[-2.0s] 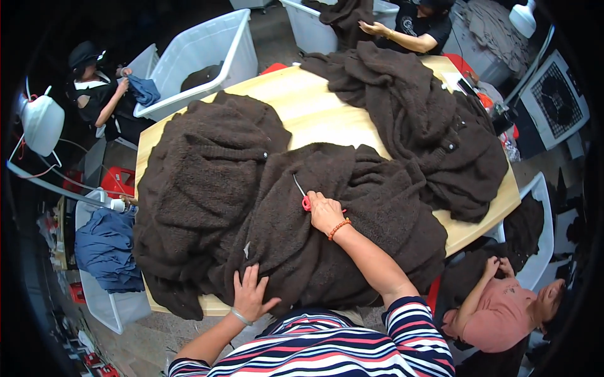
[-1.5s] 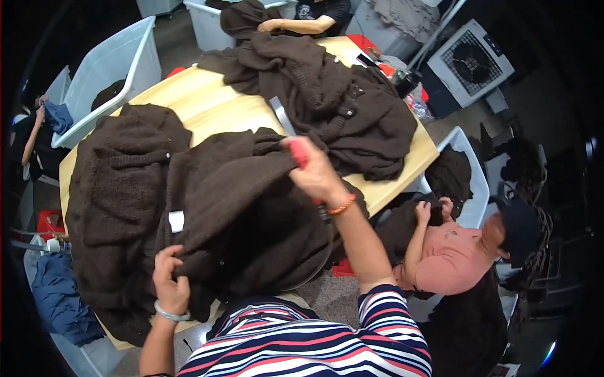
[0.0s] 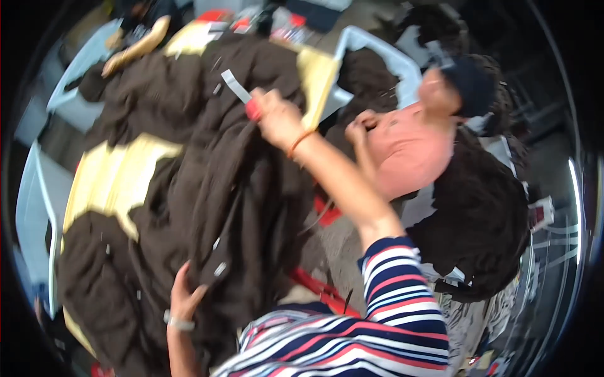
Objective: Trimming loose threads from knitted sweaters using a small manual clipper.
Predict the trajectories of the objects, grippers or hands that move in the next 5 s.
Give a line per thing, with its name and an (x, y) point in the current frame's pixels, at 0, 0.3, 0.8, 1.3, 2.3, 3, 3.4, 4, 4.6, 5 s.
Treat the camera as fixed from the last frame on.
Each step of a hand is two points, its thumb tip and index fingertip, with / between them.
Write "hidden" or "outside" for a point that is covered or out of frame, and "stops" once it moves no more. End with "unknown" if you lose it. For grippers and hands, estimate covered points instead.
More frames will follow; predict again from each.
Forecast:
red-handled tool with long metal nozzle: (252, 108) (283, 161) (278, 223) (273, 221) (263, 230) (284, 240) (284, 253) (281, 277) (273, 279) (281, 292)
dark brown knitted cardigan: (226, 198) (220, 224) (230, 217) (236, 211) (225, 221) (223, 229) (220, 227) (226, 223) (222, 216) (222, 218)
left hand: (204, 294)/(185, 262) (217, 248)/(199, 221) (224, 198)/(222, 190) (222, 210)/(217, 194) (218, 192)/(216, 191) (227, 216)/(223, 216) (229, 246)/(219, 239) (219, 269)/(212, 255) (220, 277)/(215, 271) (221, 277)/(216, 270)
right hand: (269, 119)/(261, 100) (282, 169)/(283, 156) (283, 234)/(290, 227) (276, 229)/(276, 216) (275, 231)/(279, 226) (285, 249)/(283, 237) (286, 260)/(281, 247) (291, 282)/(283, 273) (285, 280)/(280, 272) (293, 289)/(285, 281)

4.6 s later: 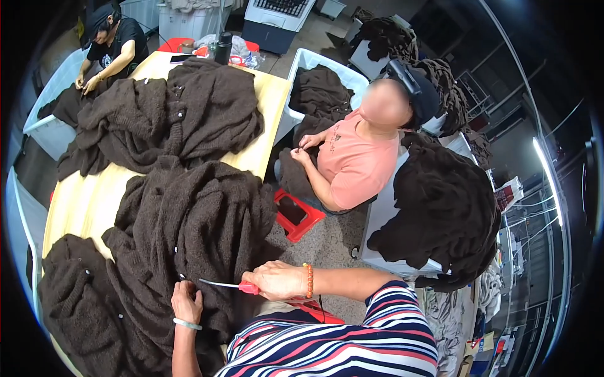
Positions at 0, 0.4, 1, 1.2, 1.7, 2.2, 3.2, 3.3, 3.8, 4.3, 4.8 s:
red-handled tool with long metal nozzle: (247, 287) (257, 300) (256, 283) (251, 274) (256, 266) (261, 258) (225, 209) (230, 211) (230, 194) (234, 196) (244, 210)
dark brown knitted cardigan: (193, 236) (194, 237) (190, 248) (176, 256) (202, 246) (203, 249) (209, 238) (209, 238) (209, 238) hidden hidden
dark brown knitted cardigan: (132, 113) (132, 113) (132, 113) (132, 113) (132, 113) (132, 113) (137, 113) (138, 114) (119, 157) (162, 232) (170, 246)
left hand: (197, 294)/(192, 288) (198, 294)/(193, 288) (183, 321)/(172, 311) (141, 328)/(121, 311) (271, 304)/(266, 267) (165, 318)/(153, 309) (157, 134)/(152, 121) (143, 133)/(142, 126) (84, 226)/(88, 205) (204, 280)/(159, 250) (144, 279)/(117, 269)
right hand: (259, 288)/(254, 281) (269, 296)/(259, 289) (260, 288)/(245, 278) (254, 279)/(244, 272) (314, 252)/(299, 250) (276, 252)/(256, 248) (219, 215)/(215, 208) (222, 218)/(217, 208) (222, 203)/(219, 201) (227, 206)/(223, 201) (238, 219)/(232, 210)

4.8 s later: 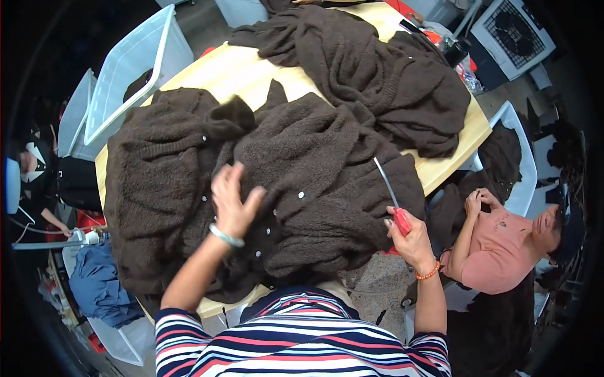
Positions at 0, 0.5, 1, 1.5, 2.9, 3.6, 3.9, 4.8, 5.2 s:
red-handled tool with long metal nozzle: (401, 220) (368, 229) (352, 240) (340, 260) (296, 277) (290, 285) (301, 277) (324, 187) (328, 181)
dark brown knitted cardigan: (311, 188) (307, 184) (305, 189) (296, 194) (290, 201) (291, 202) (293, 195) (279, 199) (288, 207)
left hand: (259, 192)/(239, 164) (311, 193)/(304, 180) (278, 209)/(280, 192) (278, 222)/(282, 214) (236, 252)/(235, 244) (240, 258)/(237, 245) (249, 235)/(249, 228) (244, 234)/(239, 230) (322, 289)/(327, 272)
right hand: (390, 222)/(391, 209) (364, 239)/(367, 224) (352, 251)/(357, 240) (342, 269)/(343, 254) (308, 284)/(308, 274) (304, 287)/(305, 279) (313, 282)/(316, 273) (321, 198)/(326, 188) (319, 202)/(329, 175)

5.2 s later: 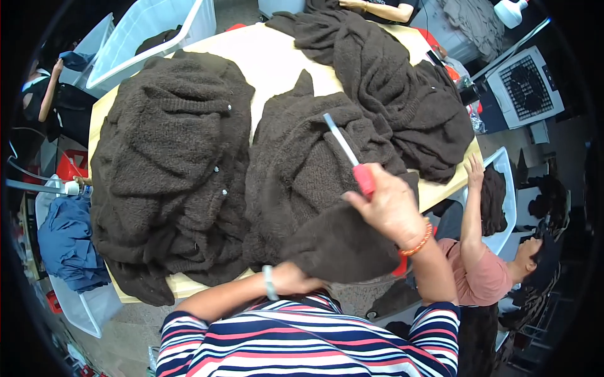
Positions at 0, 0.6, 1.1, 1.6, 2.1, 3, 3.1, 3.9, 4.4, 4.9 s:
red-handled tool with long metal nozzle: (363, 177) (292, 130) (421, 181) (416, 176) (346, 105) (411, 235) (410, 235) (409, 253) (391, 260) (379, 285)
dark brown knitted cardigan: (321, 193) (329, 188) (334, 187) (339, 186) (323, 182) (348, 189) (349, 188) (358, 196) (358, 199) (357, 202)
left hand: (326, 281)/(334, 266) (278, 212)/(265, 191) (333, 284)/(347, 247) (349, 245)/(341, 220) (347, 260)/(342, 234) (379, 177)/(377, 174) (379, 177)/(377, 175) (371, 199)/(369, 199) (360, 203)/(356, 208) (349, 218)/(353, 209)
right hand: (351, 195)/(365, 172) (301, 140)/(299, 128) (418, 190)/(421, 179) (402, 190)/(414, 168) (349, 119)/(348, 110) (403, 242)/(409, 231) (402, 242)/(407, 234) (400, 261)/(409, 246) (388, 268)/(395, 256) (379, 292)/(383, 282)

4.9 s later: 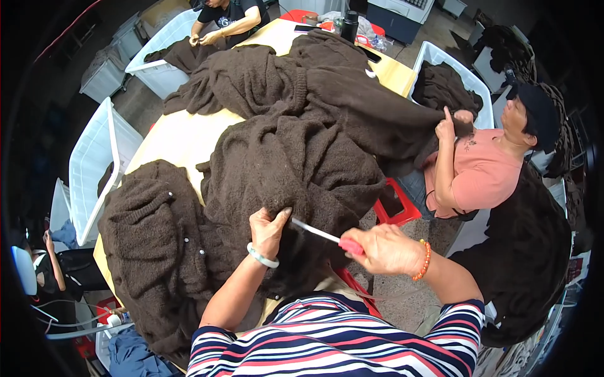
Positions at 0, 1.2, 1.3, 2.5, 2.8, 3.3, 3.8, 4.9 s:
red-handled tool with long metal nozzle: (349, 245) (347, 237) (346, 236) (320, 194) (328, 201) (335, 211) (363, 177) (337, 164)
dark brown knitted cardigan: (288, 193) (284, 193) (284, 193) (280, 183) (284, 185) (286, 184) (296, 174) hidden
dark brown knitted cardigan: (187, 55) (187, 55) (187, 55) (187, 55) (187, 55) (187, 55) (187, 55) (262, 174)
left hand: (290, 210)/(289, 201) (261, 196)/(265, 195) (257, 190)/(262, 189) (268, 177)/(267, 176) (262, 174)/(265, 173) (266, 178)/(270, 180) (287, 117)/(275, 109) (316, 266)/(317, 243)
right hand: (352, 252)/(352, 240) (347, 246)/(342, 228) (347, 245)/(341, 226) (327, 198)/(330, 188) (329, 204)/(329, 194) (337, 218)/(339, 211) (356, 185)/(354, 173) (328, 175)/(322, 158)

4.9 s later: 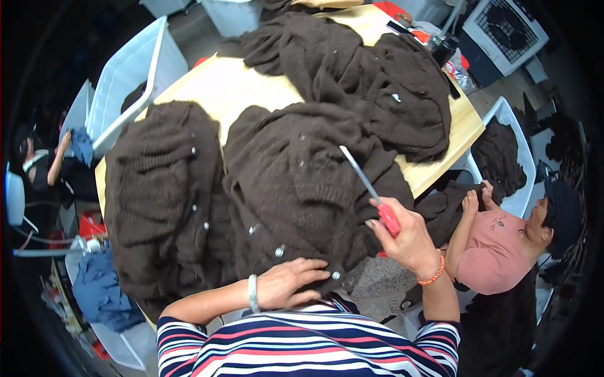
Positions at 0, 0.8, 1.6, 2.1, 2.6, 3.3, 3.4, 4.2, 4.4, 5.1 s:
red-handled tool with long metal nozzle: (387, 217) (339, 272) (322, 274) (318, 270) (311, 297) (316, 290) (316, 289) (306, 291) (305, 288) (317, 289)
dark brown knitted cardigan: (307, 193) (299, 193) (295, 190) (286, 191) (283, 197) (291, 192) (294, 194) (281, 200) (283, 201) (293, 196)
left hand: (317, 298)/(327, 275) (278, 234)/(277, 224) (261, 232)/(263, 224) (243, 242)/(236, 234) (235, 246)/(244, 241) (233, 229)/(237, 223) (231, 226)/(230, 216) (244, 248)/(240, 248) (243, 253)/(245, 247) (244, 233)/(248, 229)
right hand: (373, 223)/(376, 203) (340, 279)/(344, 264) (323, 282)/(323, 265) (319, 277)/(318, 259) (313, 303)/(308, 283) (313, 294)/(310, 277) (313, 293)/(310, 276) (314, 297)/(305, 278) (314, 297)/(306, 279) (316, 294)/(311, 278)

